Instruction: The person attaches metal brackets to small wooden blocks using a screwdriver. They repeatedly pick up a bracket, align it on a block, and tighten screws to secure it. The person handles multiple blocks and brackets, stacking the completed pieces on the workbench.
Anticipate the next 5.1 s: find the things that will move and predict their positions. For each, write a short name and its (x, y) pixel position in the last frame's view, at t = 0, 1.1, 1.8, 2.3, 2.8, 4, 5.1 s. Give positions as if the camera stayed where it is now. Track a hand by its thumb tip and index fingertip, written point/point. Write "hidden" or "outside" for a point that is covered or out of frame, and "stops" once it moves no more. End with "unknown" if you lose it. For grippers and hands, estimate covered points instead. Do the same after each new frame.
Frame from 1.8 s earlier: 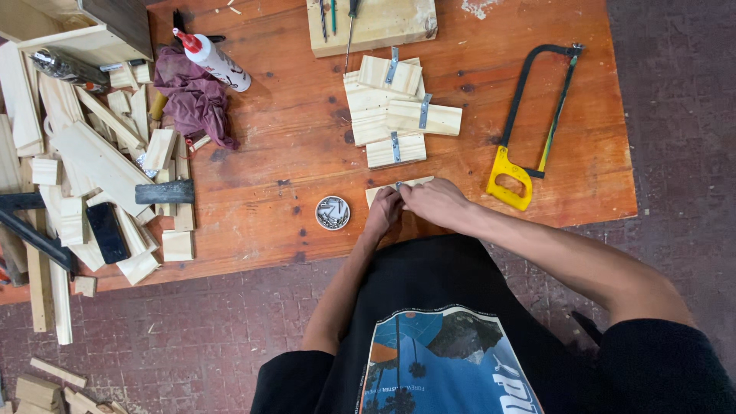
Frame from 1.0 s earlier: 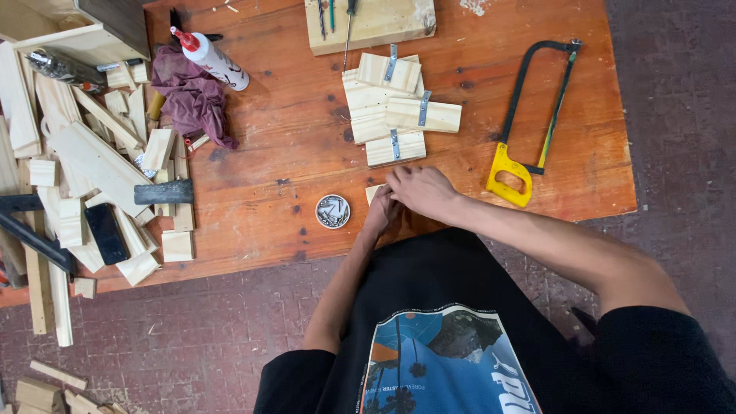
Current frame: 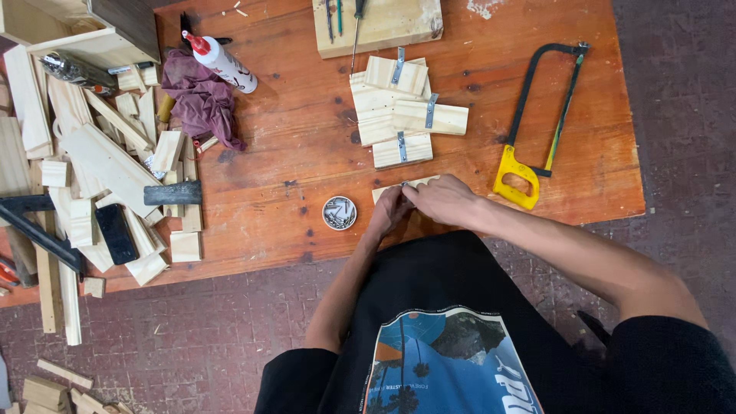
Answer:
left hand: (414, 205)/(407, 197) (408, 208)/(402, 182) (409, 211)/(401, 184) (401, 211)/(399, 186) (403, 210)/(403, 183) (407, 211)/(400, 190) (408, 205)/(404, 206)
right hand: (424, 206)/(412, 189) (415, 207)/(410, 188) (403, 212)/(408, 187) (398, 201)/(397, 181) (400, 193)/(404, 201) (388, 195)/(400, 176) (404, 208)/(414, 192)

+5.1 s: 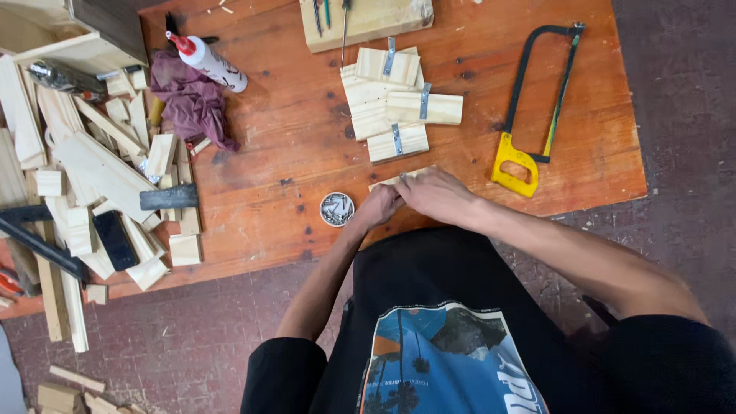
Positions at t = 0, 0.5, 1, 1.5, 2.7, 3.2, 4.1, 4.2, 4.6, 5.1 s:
yellow and black screwdriver: hidden hidden (418, 194) (426, 195) (425, 204) (448, 210) (444, 188) (446, 194) (442, 197) (442, 186)
left hand: (407, 197)/(403, 197) (404, 197)/(398, 197) (399, 207)/(388, 177) (401, 206)/(384, 185) (405, 197)/(392, 198) (404, 198)/(393, 196) (404, 183)/(389, 186) stops
right hand: (403, 199)/(412, 183) (400, 189)/(410, 189) (421, 198)/(434, 200) (432, 203)/(443, 199) (438, 213)/(439, 210) (443, 202)/(443, 218) (444, 191)/(451, 200) (443, 190)/(446, 202) (445, 211)/(448, 195) (450, 192)/(454, 186)

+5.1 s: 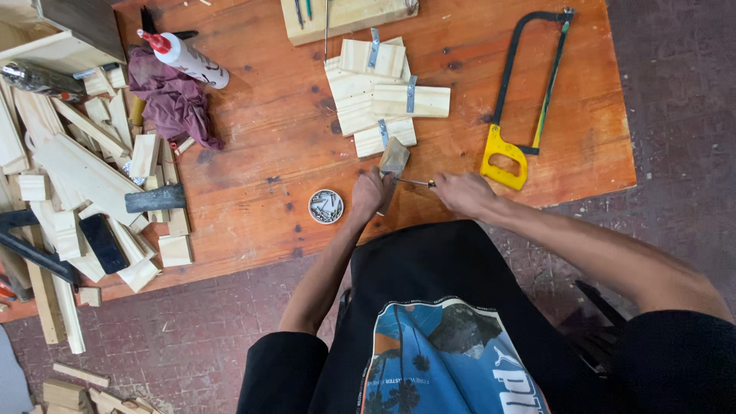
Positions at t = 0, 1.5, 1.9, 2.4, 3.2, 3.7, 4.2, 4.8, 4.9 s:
yellow and black screwdriver: (429, 184) (427, 194) (427, 184) (431, 195) (426, 185) (430, 199) (425, 189) (449, 178) (457, 171)
right hand: (437, 190)/(441, 183) (425, 200)/(433, 200) (441, 186)/(436, 180) (428, 185)/(429, 201) (428, 188)/(437, 187) (427, 195)/(429, 208) (425, 195)/(435, 196) (450, 182)/(455, 195) (457, 178)/(463, 185)

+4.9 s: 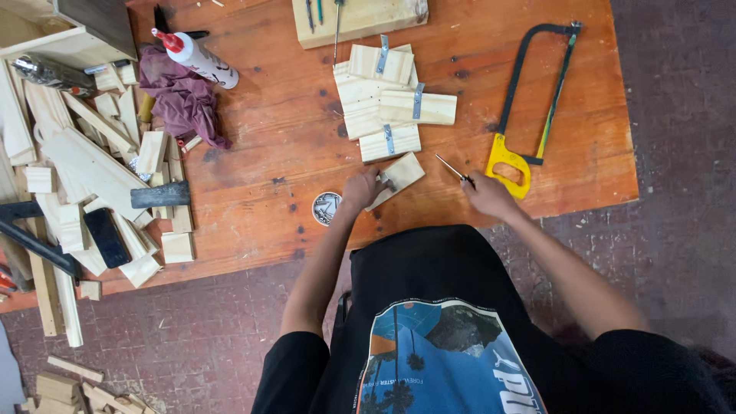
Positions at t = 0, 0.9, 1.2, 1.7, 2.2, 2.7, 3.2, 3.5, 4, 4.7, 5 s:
yellow and black screwdriver: (461, 176) (448, 174) (449, 174) (445, 177) (445, 177) (445, 177) (445, 177) (445, 177) (445, 177) (445, 177) (450, 168)
left hand: (388, 184)/(376, 177) (400, 197)/(389, 164) (400, 198)/(388, 165) (398, 195)/(387, 164) (397, 195)/(386, 164) (325, 199)/(325, 199) (322, 205)/(317, 201) (334, 200)/(333, 198) (381, 183)/(381, 179) (390, 180)/(388, 176) (384, 184)/(384, 178)
right hand: (461, 182)/(467, 190) (445, 186)/(457, 177) (444, 187)/(458, 177) (411, 188)/(415, 171) (403, 189)/(405, 175) (351, 208)/(348, 201) (334, 206)/(328, 196) (339, 203)/(337, 193) (383, 186)/(379, 181) (418, 178)/(412, 168) (447, 175)/(450, 170)

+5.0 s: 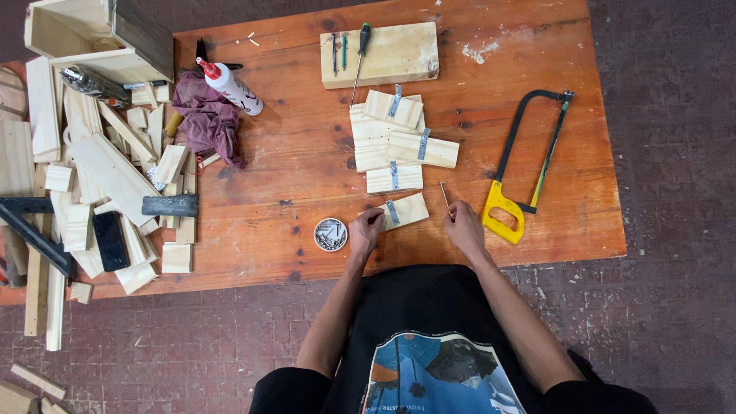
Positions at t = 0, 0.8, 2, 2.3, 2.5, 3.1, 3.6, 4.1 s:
yellow and black screwdriver: (449, 207) (449, 215) (404, 198) (404, 197) (400, 200) (398, 194) (397, 191) (384, 199)
small metal screw: (374, 219) (385, 210) (390, 207) (389, 207) (389, 207) hidden hidden hidden
left hand: (384, 217)/(385, 210) (390, 211)/(391, 207) (391, 211)/(390, 208) (391, 211)/(389, 209) (391, 211)/(389, 209) (391, 212)/(390, 209) (405, 203)/(395, 186) (396, 205)/(387, 194)
right hand: (444, 214)/(449, 209) (449, 225)/(459, 218) (411, 201)/(406, 195) (410, 199)/(406, 193) (407, 201)/(401, 195) (392, 196)/(411, 192) (388, 191)/(410, 194) (390, 204)/(386, 189)

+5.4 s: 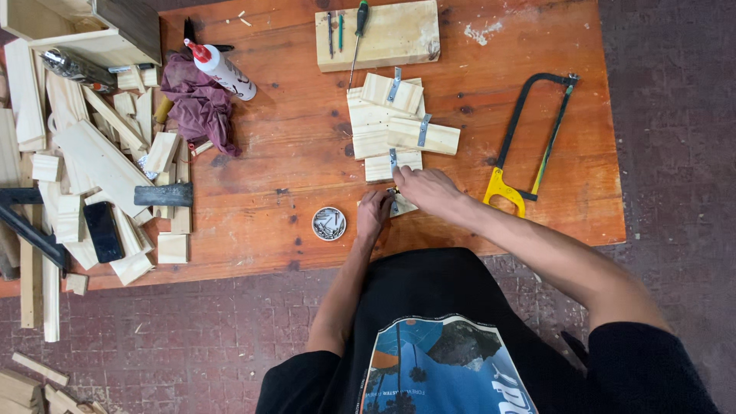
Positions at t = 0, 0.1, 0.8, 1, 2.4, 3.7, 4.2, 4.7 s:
small wooden block with metal bracket: (398, 205) (398, 206) (395, 207) (393, 208) (392, 210) (386, 211) (393, 203) (388, 185)
yellow and black screwdriver: (394, 191) (394, 192) hidden hidden hidden hidden (404, 201) (437, 191)
left hand: (392, 199)/(391, 197) (392, 199)/(390, 196) (393, 197)/(388, 189) (387, 197)/(387, 191) (397, 199)/(390, 188) (388, 207)/(383, 202) (388, 229)/(374, 202) (386, 195)/(375, 182)
right hand: (405, 186)/(400, 172) (402, 187)/(401, 175) (377, 187)/(405, 188) (394, 198)/(388, 187) (389, 193)/(397, 193) (384, 198)/(399, 189) (415, 208)/(422, 208) (448, 203)/(449, 196)

